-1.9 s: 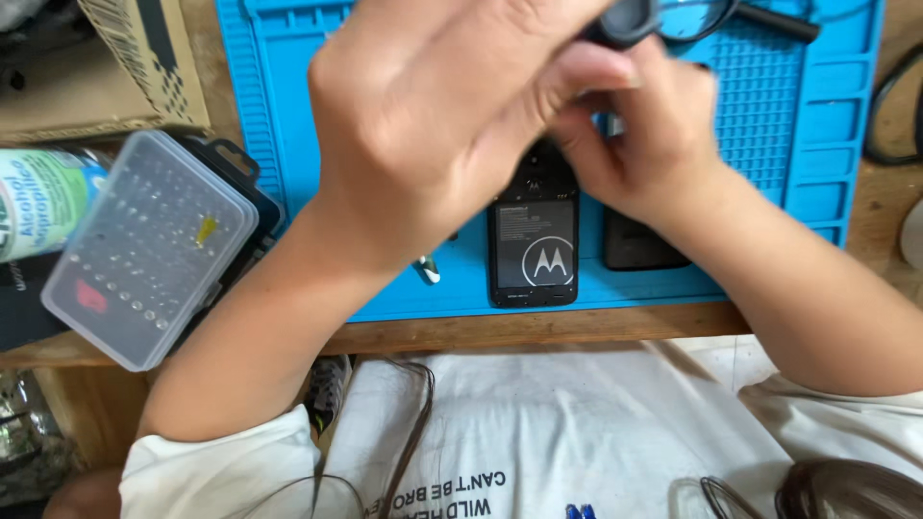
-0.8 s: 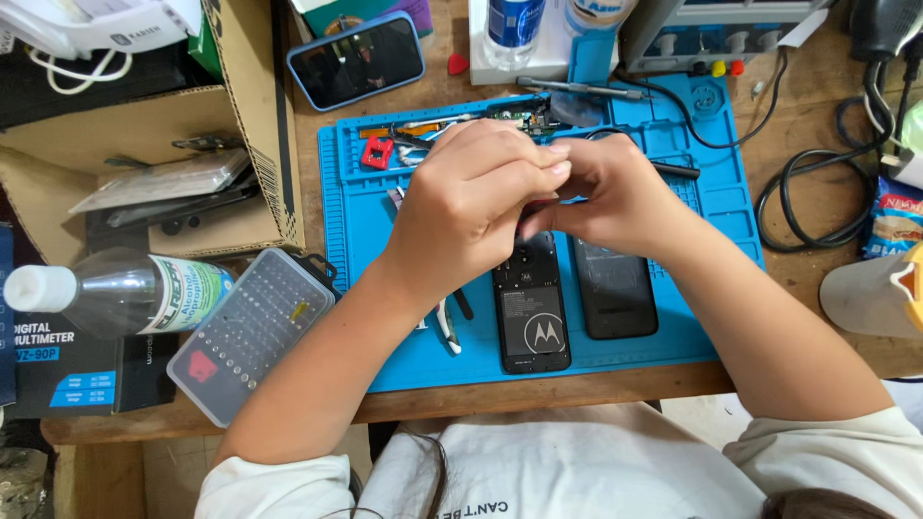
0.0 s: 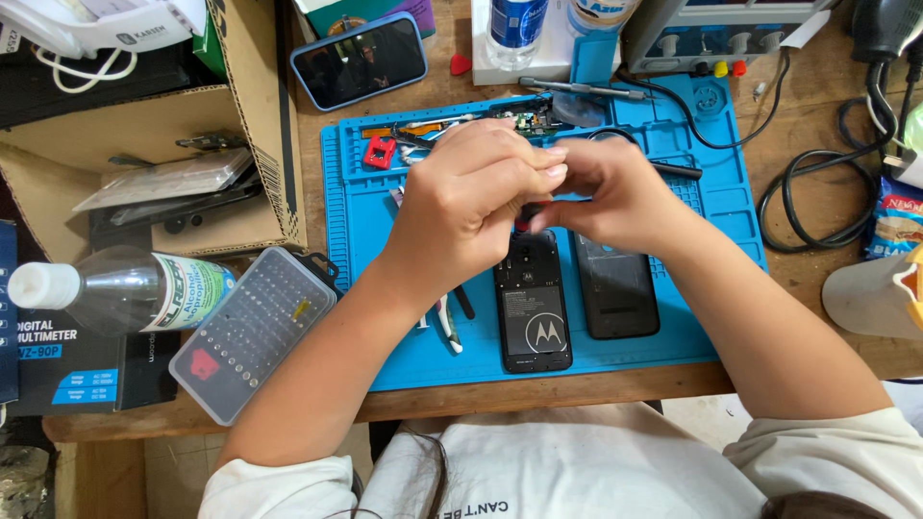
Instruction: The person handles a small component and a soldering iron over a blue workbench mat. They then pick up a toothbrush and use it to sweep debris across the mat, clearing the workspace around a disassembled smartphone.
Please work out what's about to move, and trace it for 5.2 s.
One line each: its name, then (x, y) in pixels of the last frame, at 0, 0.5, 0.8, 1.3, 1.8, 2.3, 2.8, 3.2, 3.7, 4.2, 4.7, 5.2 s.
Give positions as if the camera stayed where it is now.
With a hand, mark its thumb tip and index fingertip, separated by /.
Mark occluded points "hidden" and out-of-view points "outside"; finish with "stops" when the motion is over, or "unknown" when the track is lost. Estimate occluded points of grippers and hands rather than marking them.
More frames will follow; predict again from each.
red and black screwdriver: (528, 212) (533, 211) (541, 205) (535, 209) (531, 202) (533, 210) (529, 205) (530, 213) (537, 211) (541, 205) (708, 392) (745, 402)
left hand: (537, 175)/(557, 183) (544, 181)/(557, 190) (540, 176)/(558, 191) (541, 176)/(556, 188) (532, 170)/(547, 187) (541, 172)/(563, 191) (532, 161)/(537, 189) (537, 169)/(554, 189) (543, 173)/(551, 195) (547, 160)/(563, 182) (704, 108)/(697, 112) (672, 97)/(668, 110)
right hand: (529, 229)/(530, 194) (524, 244)/(533, 184) (519, 232)/(539, 205) (513, 235)/(553, 197) (514, 222)/(540, 155) (521, 225)/(521, 209) (528, 228)/(521, 186) (522, 229)/(530, 198) (506, 237)/(549, 197) (514, 226)/(540, 187) (670, 384)/(691, 366) (742, 405)/(715, 374)

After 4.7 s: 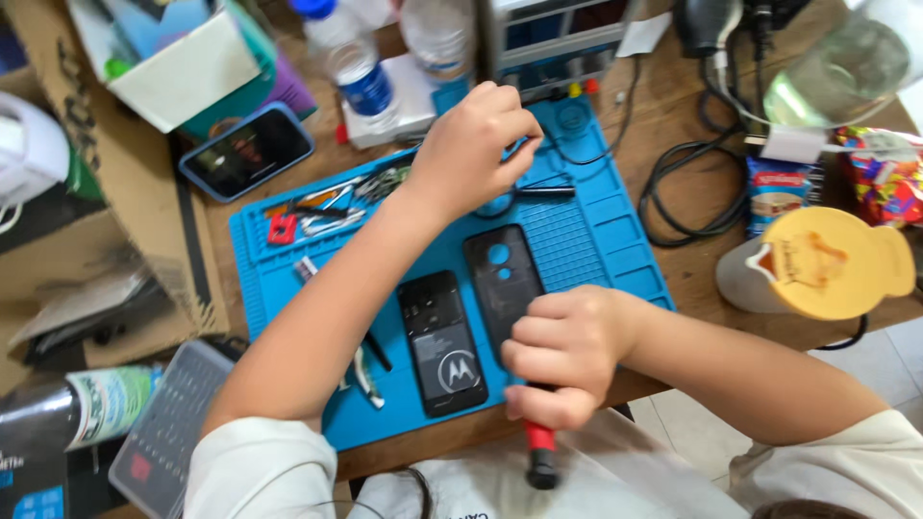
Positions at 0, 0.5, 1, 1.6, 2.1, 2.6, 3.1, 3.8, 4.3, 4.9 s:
red and black screwdriver: (538, 411) (566, 416) (555, 417) (543, 419) (559, 357) (598, 232) (570, 258) (572, 251) (547, 232) (432, 224)
tiny screw: hidden hidden hidden hidden hidden (455, 206) (455, 231) (454, 230) (439, 252) (398, 284)
left hand: (531, 136)/(528, 141) (537, 119)/(533, 133) (536, 108)/(526, 128) (539, 108)/(544, 118) (567, 98)/(568, 95) (440, 207)/(449, 216) (444, 227)/(458, 232) (444, 230)/(460, 234) (368, 237)/(389, 230) (390, 274)/(398, 268)
right hand: (507, 409)/(518, 389) (560, 420)/(534, 394) (542, 414)/(524, 395) (543, 413)/(513, 385) (533, 365)/(528, 333) (601, 256)/(616, 222) (573, 278)/(588, 243) (570, 273)/(586, 238) (544, 246)/(562, 218) (428, 197)/(439, 200)

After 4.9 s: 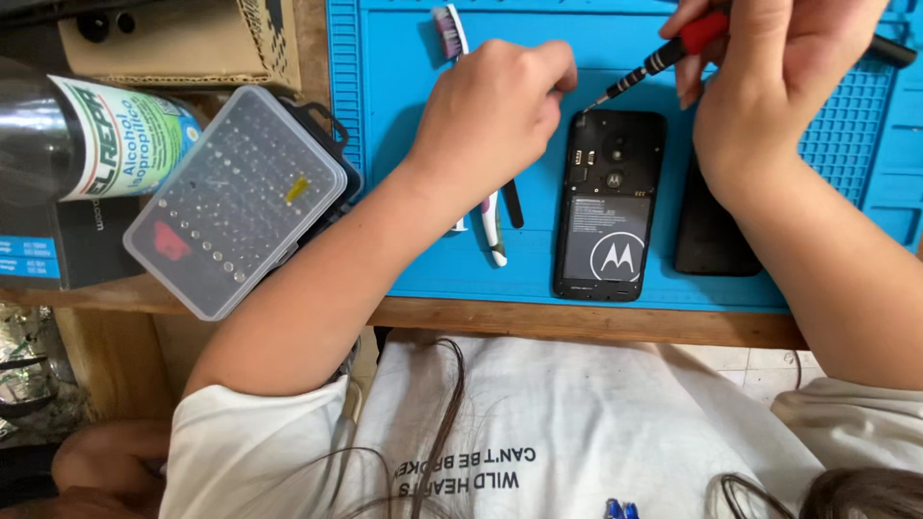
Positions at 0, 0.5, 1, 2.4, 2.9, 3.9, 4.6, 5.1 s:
red and black screwdriver: (710, 29) (679, 45) (669, 58) (638, 76) (639, 77) (647, 86) (642, 80) (648, 93)
left hand: (541, 89)/(557, 84) (547, 90)/(552, 82) (547, 87)/(554, 82) (699, 8)/(737, 6) (696, 15)/(726, 33) (703, 32)/(733, 54) (722, 20)/(731, 49) (709, 27)/(736, 69)
right hand: outside outside/(726, 14) (707, 7)/(744, 9) (619, 89)/(614, 48) (592, 125)/(645, 53) (602, 117)/(611, 38) (573, 93)/(643, 34) (605, 118)/(621, 34)

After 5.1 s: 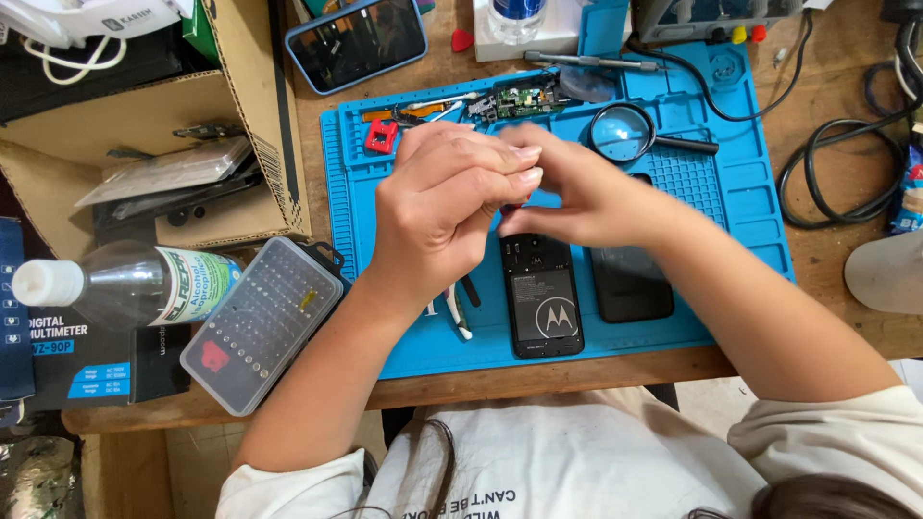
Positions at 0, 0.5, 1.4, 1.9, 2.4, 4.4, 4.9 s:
red and black screwdriver: (512, 206) (516, 206) (507, 188) (509, 205) hidden (450, 237) (463, 242)
left hand: (513, 174)/(532, 189) (529, 178)/(548, 190) (496, 153)/(513, 171) (510, 171)/(527, 179) (500, 188)/(519, 182) (501, 306)/(487, 276) (531, 311)/(515, 279)
right hand: (506, 223)/(499, 178) (519, 214)/(511, 181) (507, 205)/(495, 156) (493, 210)/(574, 189) (503, 221)/(506, 168) unknown

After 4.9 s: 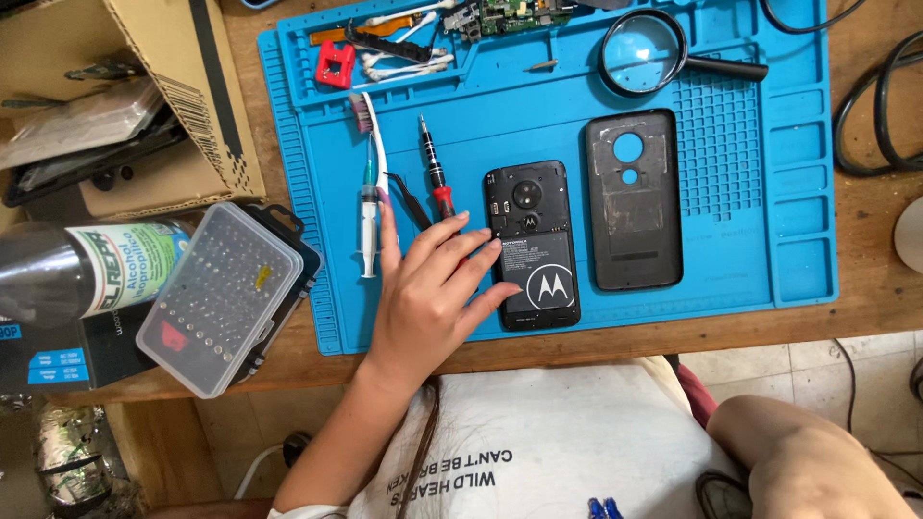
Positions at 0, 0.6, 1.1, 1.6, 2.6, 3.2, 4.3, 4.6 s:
black phone back cover: (633, 199) (633, 199) (629, 210) (630, 222) (643, 227) (640, 225) (533, 231) (533, 232)
left hand: (518, 285)/(499, 248) (495, 268)/(485, 259) (537, 349)/(518, 278) (533, 335)/(540, 297) (472, 307)/(459, 307) (436, 299)/(468, 280) (536, 337)/(518, 271) (531, 324)/(523, 287)

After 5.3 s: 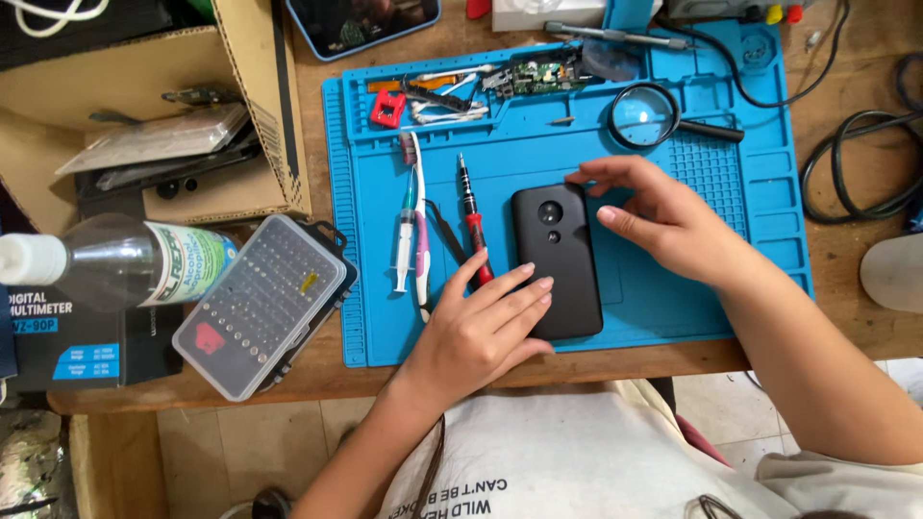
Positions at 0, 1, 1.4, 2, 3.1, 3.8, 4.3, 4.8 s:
black Motorola smartphone: (557, 261) (555, 264) (556, 273) (550, 261) (735, 270) (758, 235) (765, 255) (765, 255)
black phone back cover: (557, 261) (555, 264) (556, 273) (550, 261) (736, 270) (758, 235) (765, 255) (765, 255)
black magnifying glass: (659, 118) (659, 118) (659, 118) (659, 118) (659, 118) (659, 118) (657, 123) (687, 56)
left hand: (556, 339)/(553, 298) (554, 349)/(546, 304) (549, 344)/(548, 302) (554, 337)/(544, 273) (644, 425)/(667, 423) (537, 336)/(553, 330) (489, 326)/(505, 318) (495, 321)/(510, 313)
right hand: (601, 213)/(582, 169) (569, 258)/(563, 200) (534, 271)/(512, 203) (546, 390)/(559, 280) (774, 234)/(777, 188) (720, 221)/(781, 171) (698, 116)/(687, 106) (710, 83)/(702, 87)

